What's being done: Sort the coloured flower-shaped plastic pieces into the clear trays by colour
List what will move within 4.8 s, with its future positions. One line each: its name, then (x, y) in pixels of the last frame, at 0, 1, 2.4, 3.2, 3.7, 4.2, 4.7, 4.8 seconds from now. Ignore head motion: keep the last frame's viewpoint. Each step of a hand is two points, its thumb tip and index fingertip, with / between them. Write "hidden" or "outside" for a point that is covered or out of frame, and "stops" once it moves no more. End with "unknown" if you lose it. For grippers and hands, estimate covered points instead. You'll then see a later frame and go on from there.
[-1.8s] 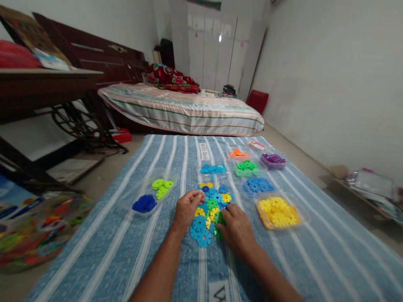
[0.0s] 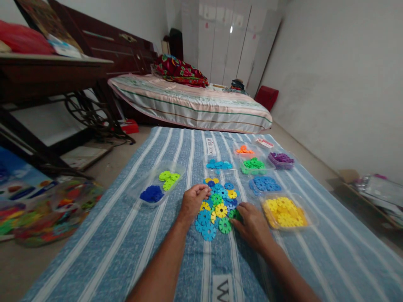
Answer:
yellow flower piece: (221, 211) (221, 211) (222, 210) (233, 207) hidden hidden hidden hidden
right hand: (234, 218)/(235, 216) (241, 217)/(238, 220) (221, 215)/(222, 210) (237, 205)/(237, 210) (251, 210)/(249, 212) (217, 220)/(218, 216) (221, 216)/(218, 217) (223, 214)/(220, 216)

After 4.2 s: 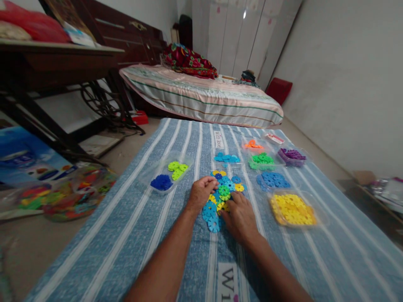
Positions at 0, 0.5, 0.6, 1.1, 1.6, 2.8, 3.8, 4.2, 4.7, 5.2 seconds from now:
light blue flower piece: (213, 224) (213, 224) (213, 224) (213, 224) hidden hidden hidden (214, 197) (218, 182) hidden
right hand: (222, 210)/(223, 207) (227, 207)/(224, 208) (228, 205)/(226, 207) (278, 192)/(279, 193) (211, 228)/(214, 217) (212, 211)/(212, 211) (207, 222)/(206, 211) (215, 206)/(212, 209) (222, 181)/(220, 186) (208, 207)/(209, 198)

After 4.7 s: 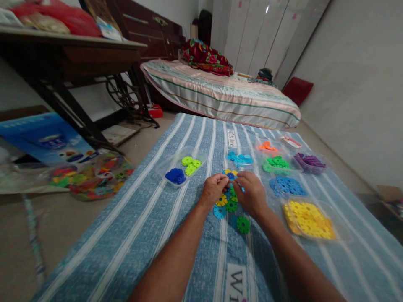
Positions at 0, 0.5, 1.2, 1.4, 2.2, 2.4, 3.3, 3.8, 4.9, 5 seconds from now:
yellow flower piece: (221, 200) (221, 199) (278, 195) hidden hidden hidden hidden hidden hidden hidden
left hand: (229, 179)/(230, 181) (228, 174)/(229, 180) (227, 172)/(229, 180) (227, 172)/(229, 180) (223, 169)/(226, 177) stops
right hand: (236, 179)/(233, 185) (219, 204)/(220, 195) (283, 199)/(282, 200) (302, 198)/(304, 198) (217, 199)/(218, 194) (220, 197)/(219, 197) (220, 200)/(221, 195) (221, 202)/(220, 200) (229, 192)/(229, 194) (226, 198)/(227, 197)

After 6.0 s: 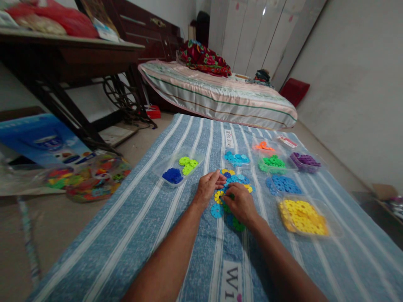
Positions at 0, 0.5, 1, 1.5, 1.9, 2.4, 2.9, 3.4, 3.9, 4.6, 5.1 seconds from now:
light blue flower piece: (228, 195) (234, 171) hidden hidden hidden hidden hidden hidden hidden hidden hidden
light blue flower piece: (217, 211) (217, 211) (217, 211) (217, 211) (218, 212) (238, 154) hidden hidden hidden hidden hidden
green flower piece: hidden (232, 195) (232, 195) (232, 195) (232, 195) (232, 195) (232, 195) (231, 195) (241, 193) hidden hidden
right hand: (224, 197)/(225, 199) (234, 171)/(234, 173) (223, 202)/(223, 200) (214, 219)/(215, 207) (221, 210)/(220, 210) (245, 155)/(245, 154) (230, 196)/(230, 195) (228, 199)/(229, 199) (244, 190)/(241, 194) (285, 154)/(285, 154) (245, 203)/(244, 209)

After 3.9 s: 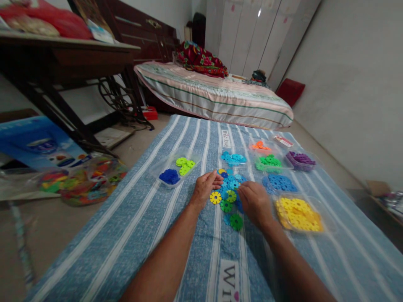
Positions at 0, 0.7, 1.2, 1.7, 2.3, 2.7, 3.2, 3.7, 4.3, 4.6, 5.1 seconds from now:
blue flower piece: (242, 206) (242, 206) (242, 206) (243, 206) (256, 199) (274, 201) (297, 204) stops
small light blue flower piece: (227, 219) (227, 219) (227, 219) (227, 219) (227, 219) (227, 219) (227, 218) (225, 217) (239, 152) hidden hidden
right hand: (240, 190)/(237, 194) (280, 154)/(280, 153) (242, 203)/(241, 208) (242, 211)/(242, 203) (261, 202)/(258, 204) (269, 205)/(268, 203) (228, 223)/(227, 218) (227, 218)/(226, 221) (242, 153)/(240, 153) (240, 177)/(238, 180) (235, 214)/(234, 211)

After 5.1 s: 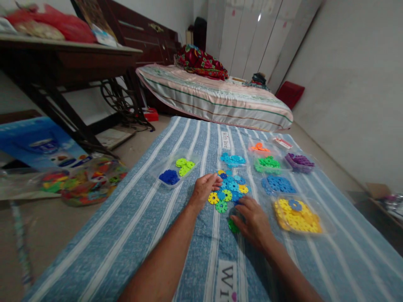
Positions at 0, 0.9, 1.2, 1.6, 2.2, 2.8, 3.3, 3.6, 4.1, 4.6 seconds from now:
green flower piece: (234, 225) (237, 224) (238, 225) (240, 224) (260, 174) hidden hidden hidden hidden hidden
right hand: (233, 215)/(232, 212) (233, 224)/(232, 224) (230, 231)/(231, 219) (236, 234)/(234, 220) (259, 176)/(261, 180) (232, 205)/(231, 207) (219, 211)/(220, 205) (222, 206)/(221, 206) (230, 203)/(226, 207) (231, 207)/(227, 212)

